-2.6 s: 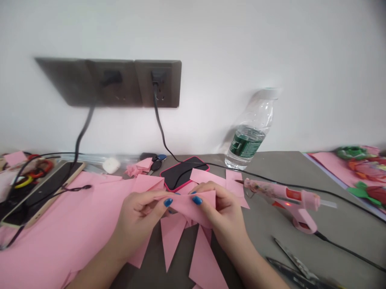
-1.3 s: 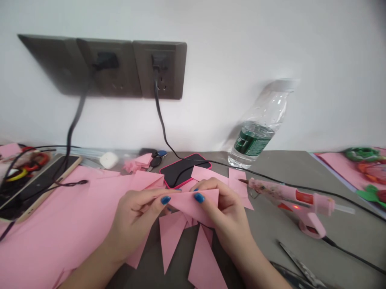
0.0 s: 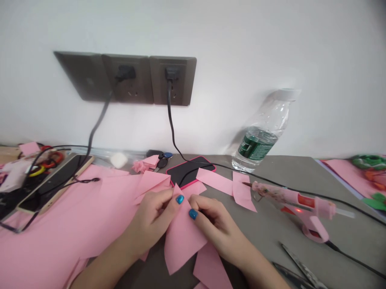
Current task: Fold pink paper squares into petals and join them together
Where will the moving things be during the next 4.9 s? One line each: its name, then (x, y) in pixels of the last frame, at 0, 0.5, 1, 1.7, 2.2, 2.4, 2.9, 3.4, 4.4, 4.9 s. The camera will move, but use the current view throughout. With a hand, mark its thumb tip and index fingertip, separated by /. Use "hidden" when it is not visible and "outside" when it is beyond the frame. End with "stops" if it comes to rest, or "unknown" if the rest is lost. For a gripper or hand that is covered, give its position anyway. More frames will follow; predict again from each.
pink paper square folded into a petal: (183, 233) (183, 246) (187, 253) (189, 253) (190, 254) (192, 258) (196, 261) (195, 262) (193, 263) (193, 258)
left hand: (181, 194)/(165, 214) (180, 196)/(166, 217) (162, 186)/(157, 209) (170, 185)/(177, 202) (180, 195)/(183, 202) (180, 195)/(179, 203) (179, 199)/(179, 206) (181, 198)/(173, 211) (184, 202)/(163, 218) (181, 195)/(168, 215)
right hand: (188, 207)/(207, 223) (184, 213)/(208, 227) (183, 220)/(209, 232) (183, 218)/(208, 231) (185, 219)/(206, 235) (184, 221)/(206, 235) (185, 225)/(211, 236) (184, 228)/(211, 237) (183, 226)/(209, 236) (185, 218)/(206, 234)

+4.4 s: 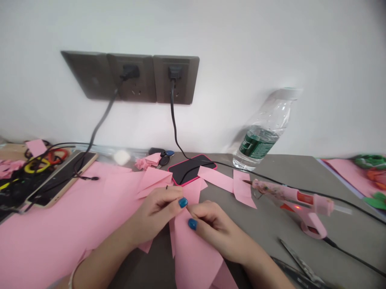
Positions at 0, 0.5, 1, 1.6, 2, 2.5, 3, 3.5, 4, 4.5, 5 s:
pink paper square folded into a petal: (195, 253) (194, 248) (192, 248) (192, 247) (191, 252) (197, 245) (204, 214) (204, 199) (197, 203) (196, 191) (183, 179)
left hand: (186, 197)/(166, 212) (184, 190)/(171, 209) (184, 196)/(170, 213) (184, 194)/(171, 211) (190, 203)/(176, 216) (193, 210)/(177, 222) (188, 210)/(171, 220) (177, 192)/(165, 209) (185, 197)/(175, 210) (181, 180)/(179, 185) (175, 177)/(173, 186)
right hand: (185, 220)/(210, 229) (187, 211)/(207, 227) (186, 207)/(205, 226) (188, 205)/(203, 226) (188, 199)/(199, 220) (201, 188)/(209, 209) (220, 176)/(223, 196) (212, 179)/(204, 193) (202, 185)/(200, 199) (207, 189)/(202, 202) (196, 189)/(194, 192)

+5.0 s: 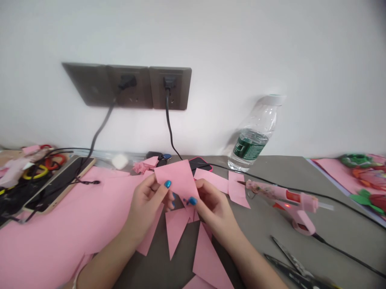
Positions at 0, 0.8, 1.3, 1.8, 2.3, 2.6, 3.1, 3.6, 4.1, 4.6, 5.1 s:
pink paper square folded into a petal: (179, 181) (186, 203) (187, 208) (185, 189) (184, 188) (188, 193) (197, 202) (196, 212) (189, 206) (191, 203) (189, 196)
left hand: (171, 180)/(170, 189) (184, 197)/(186, 218) (186, 204)/(188, 227) (187, 198)/(184, 190) (178, 190)/(177, 198) (177, 189)/(177, 201) (178, 195)/(176, 199) (185, 200)/(187, 207) (184, 200)/(180, 216) (183, 199)/(189, 221) (176, 192)/(182, 206)
right hand: (191, 191)/(190, 194) (197, 190)/(202, 207) (199, 192)/(199, 209) (204, 180)/(207, 185) (192, 188)/(192, 196) (194, 187)/(193, 193) (203, 186)/(199, 190) (209, 194)/(204, 212) (190, 193)/(190, 203) (197, 186)/(186, 192) (198, 183)/(190, 189)

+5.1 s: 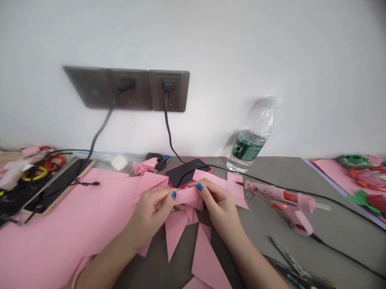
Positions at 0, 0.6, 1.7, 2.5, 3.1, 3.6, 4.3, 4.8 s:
pink paper square folded into a petal: (188, 197) (186, 198) (166, 192) stops
pink paper square: (195, 284) (195, 284) hidden (187, 209) (184, 205) (173, 195) (188, 201) (190, 201)
left hand: (175, 193)/(181, 207) (174, 189)/(178, 185) outside/(233, 287) (180, 195)/(177, 207) (177, 189)/(182, 189) (178, 190)/(184, 188) (189, 209)/(185, 222) (189, 212)/(195, 222)
right hand: (197, 184)/(188, 190) (198, 182)/(194, 190) (219, 171)/(207, 180) (218, 180)/(195, 191) (196, 195)/(189, 204) (188, 197)/(181, 204) (190, 192)/(186, 198) (194, 192)/(187, 202)

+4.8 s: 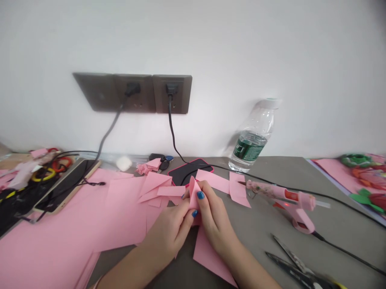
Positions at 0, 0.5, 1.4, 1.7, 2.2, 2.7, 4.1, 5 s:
left hand: (193, 210)/(199, 220) (191, 205)/(189, 222) (189, 203)/(184, 224) (189, 204)/(187, 224) (184, 206)/(194, 199) (184, 206)/(197, 188) (186, 199)/(188, 204) (186, 200)/(190, 204)
right hand: (198, 191)/(191, 200) (197, 192)/(190, 199) (198, 191)/(189, 198) (198, 192)/(189, 198) (191, 198)/(188, 205) (191, 198)/(183, 190) (194, 194)/(196, 203) (193, 194)/(190, 196)

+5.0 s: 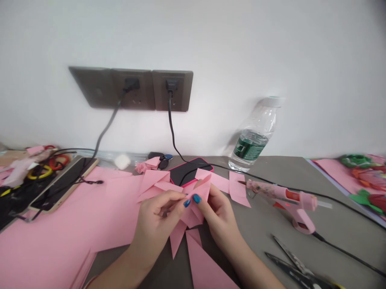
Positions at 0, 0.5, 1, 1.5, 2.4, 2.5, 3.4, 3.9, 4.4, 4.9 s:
pink paper square: (195, 203) (194, 205) (197, 206) (198, 206) (197, 191) (201, 193) (195, 200) (198, 188) (197, 186) (199, 184)
left hand: (186, 199)/(189, 204) (183, 203)/(182, 214) (182, 208)/(185, 217) (180, 210)/(184, 223) (184, 206)/(189, 219) (188, 211)/(193, 220) (172, 184)/(174, 187) (174, 190)/(178, 186) (172, 188)/(174, 186) (171, 190)/(177, 186)
right hand: (193, 193)/(190, 195) (196, 189)/(194, 199) (202, 183)/(193, 190) (205, 185)/(198, 188) (193, 198)/(192, 199) (195, 195)/(193, 197) (192, 190)/(197, 194) (203, 182)/(205, 186) (202, 181)/(198, 182) (204, 181)/(209, 189)

